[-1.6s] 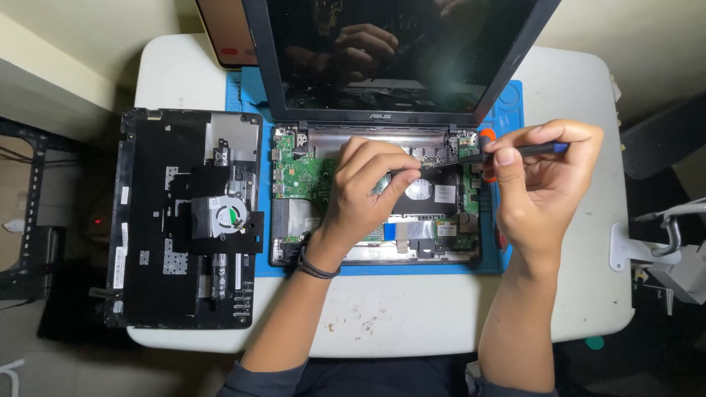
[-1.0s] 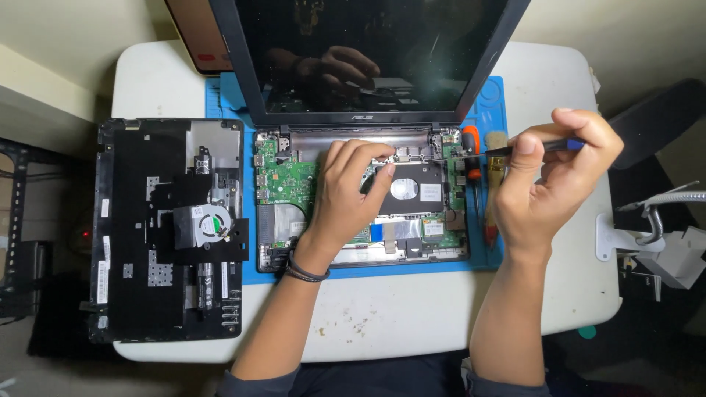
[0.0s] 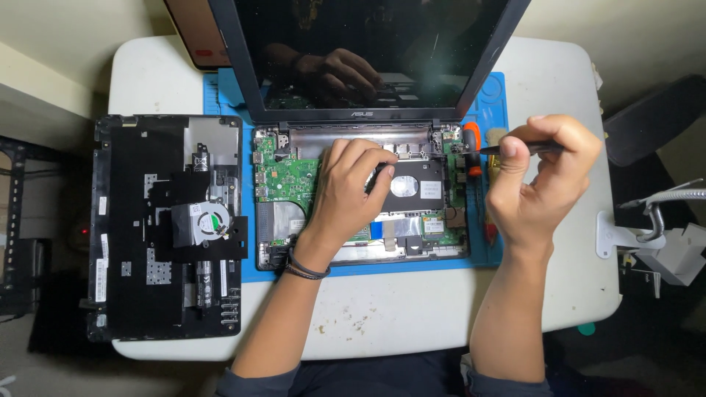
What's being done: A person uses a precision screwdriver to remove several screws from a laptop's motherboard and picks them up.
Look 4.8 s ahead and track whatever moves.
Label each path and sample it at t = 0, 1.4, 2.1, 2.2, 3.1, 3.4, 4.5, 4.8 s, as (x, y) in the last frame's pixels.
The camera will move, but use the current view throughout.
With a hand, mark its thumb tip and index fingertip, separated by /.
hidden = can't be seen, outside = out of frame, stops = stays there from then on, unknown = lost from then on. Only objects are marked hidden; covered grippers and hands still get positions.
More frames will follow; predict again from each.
left hand: (388, 167)/(394, 165) (473, 153)/(479, 149) (385, 156)/(405, 148) (373, 159)/(397, 145) (370, 166)/(390, 155) stops
right hand: (514, 137)/(538, 127) (490, 131)/(506, 101) (513, 136)/(519, 139) (516, 136)/(522, 137) (495, 136)/(525, 136) (503, 149)/(526, 141) (499, 153)/(520, 149) (508, 149)/(534, 147)

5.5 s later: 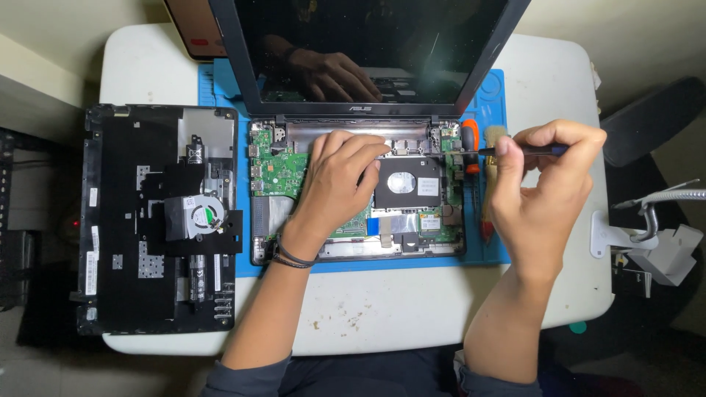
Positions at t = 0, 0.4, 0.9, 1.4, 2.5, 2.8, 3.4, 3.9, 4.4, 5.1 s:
black precision screwdriver with blue cap: (500, 151) (498, 152) (507, 153) (493, 149) (470, 154) (460, 169) (453, 180) (447, 193) (444, 205) (446, 181)
left hand: (373, 163)/(389, 151) (373, 162)/(388, 151) (381, 165)/(392, 146) (387, 165)/(390, 160) (405, 178)/(403, 173) (391, 170)/(398, 171) (410, 186)/(423, 174) (426, 203)/(415, 198) (426, 209)/(387, 209) (404, 170)/(410, 156)
right hand: (512, 139)/(541, 143) (511, 147)/(543, 145) (520, 144)/(573, 149) (506, 137)/(553, 135) (474, 138)/(513, 108) (467, 145)/(491, 122) (440, 179)/(461, 152) (423, 183)/(425, 181) (424, 205)/(412, 204) (460, 172)/(457, 151)

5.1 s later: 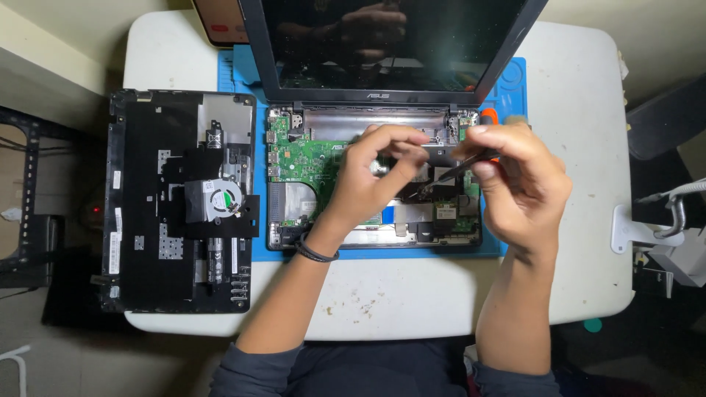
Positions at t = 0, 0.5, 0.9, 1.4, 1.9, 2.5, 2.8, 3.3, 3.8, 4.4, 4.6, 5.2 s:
black precision screwdriver with blue cap: (463, 168) (466, 162) (472, 159) (480, 166) (473, 166) (477, 175) (476, 184) (476, 185) (473, 175) (477, 180) (470, 173) (480, 175)
left hand: (420, 157)/(425, 143) (394, 138)/(403, 138) (393, 141)/(402, 138) (395, 140)/(402, 139) (396, 142)/(403, 142) (392, 141)/(401, 141) (393, 143)/(400, 143) (394, 145)/(402, 144) stops
right hand: (477, 158)/(475, 136) (481, 152)/(496, 119) (497, 134)/(508, 101) (506, 150)/(516, 127) (493, 167)/(496, 148) (504, 163)/(513, 155) (499, 177)/(505, 174) (494, 178)/(501, 171) (483, 152)/(511, 154) (498, 176)/(513, 174) (476, 155)/(498, 158) (502, 173)/(519, 161)

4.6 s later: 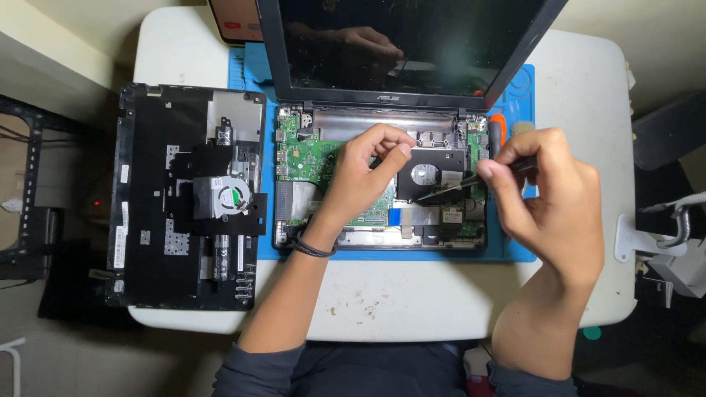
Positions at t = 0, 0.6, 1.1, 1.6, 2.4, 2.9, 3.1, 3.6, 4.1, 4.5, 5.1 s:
black precision screwdriver with blue cap: (482, 178) (492, 180) (492, 182) (493, 186) (529, 174) (516, 164) (512, 166) (505, 168) (552, 184) (529, 186) (524, 197)
left hand: (406, 148)/(414, 147) (407, 152)/(413, 148) (410, 159)/(416, 153) (412, 162)/(417, 157) (418, 189)/(427, 180) (421, 164)/(430, 156) (427, 173)/(437, 163) (442, 177)/(445, 159) (440, 174)/(447, 149) (438, 174)/(449, 158) (447, 180)/(458, 166)
right hand: (488, 160)/(511, 164) (514, 178)/(532, 168) (504, 167)/(536, 171) (519, 184)/(541, 184) (563, 150)/(607, 161) (537, 146)/(570, 152) (526, 147)/(561, 153) (521, 143)/(558, 140) (591, 155)/(597, 144) (567, 158)/(570, 148) (522, 184)/(532, 175)

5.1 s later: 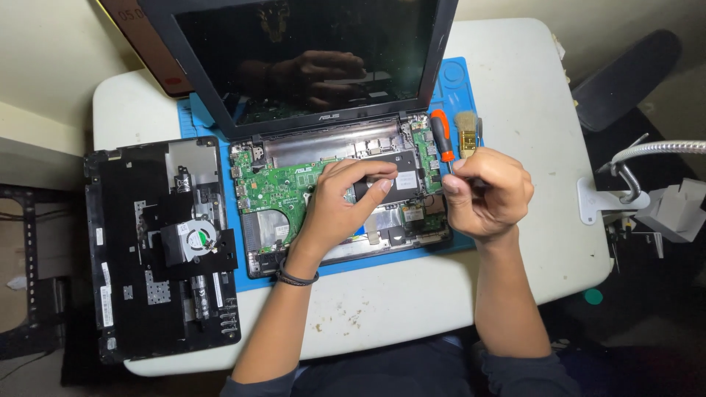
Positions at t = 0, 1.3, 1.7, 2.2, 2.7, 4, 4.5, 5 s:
black precision screwdriver with blue cap: (455, 187) (460, 194) (456, 194) (449, 181) (439, 185) (442, 180) (440, 184) (444, 180)
left hand: (389, 184)/(397, 168) (397, 182)/(408, 171) (399, 182)/(408, 172) (413, 189)/(424, 171) (434, 187)/(425, 181) (354, 166)/(366, 163) stops
right hand: (448, 176)/(458, 165) (456, 182)/(452, 173) (454, 181)/(454, 173) (425, 178)/(425, 164) (416, 183)/(414, 160) (476, 178)/(453, 176) (461, 179)/(453, 172) (449, 161)/(466, 163)

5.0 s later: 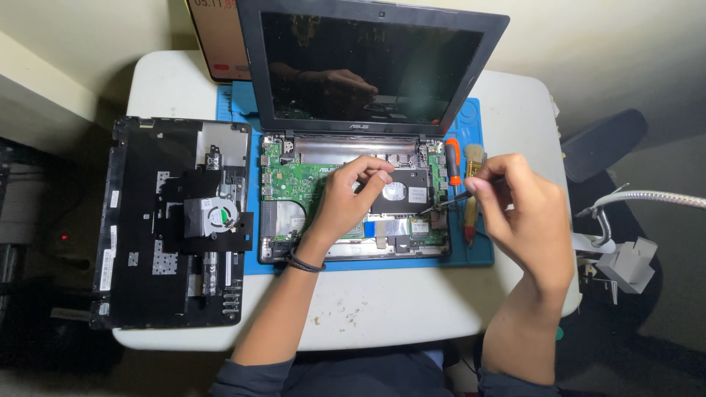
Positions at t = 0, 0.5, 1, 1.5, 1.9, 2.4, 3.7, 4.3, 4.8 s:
black precision screwdriver with blue cap: (466, 195) (467, 197) (470, 195) (477, 172) (460, 163) (458, 167) (500, 158) (449, 177) (416, 137)
left hand: (384, 174)/(394, 172) (385, 176)/(394, 172) (387, 178)/(395, 174) (399, 194)/(406, 191) (393, 173)/(389, 165) (401, 186)/(406, 169) (395, 190)/(399, 174) (398, 188)/(406, 185) (383, 171)/(388, 166)
right hand: (474, 180)/(487, 184) (490, 192)/(490, 190) (491, 190)/(493, 186) (497, 159)/(520, 158) (487, 147)/(505, 147) (479, 152)/(499, 142) (527, 152)/(541, 148) (479, 159)/(487, 150) (436, 223)/(430, 214)

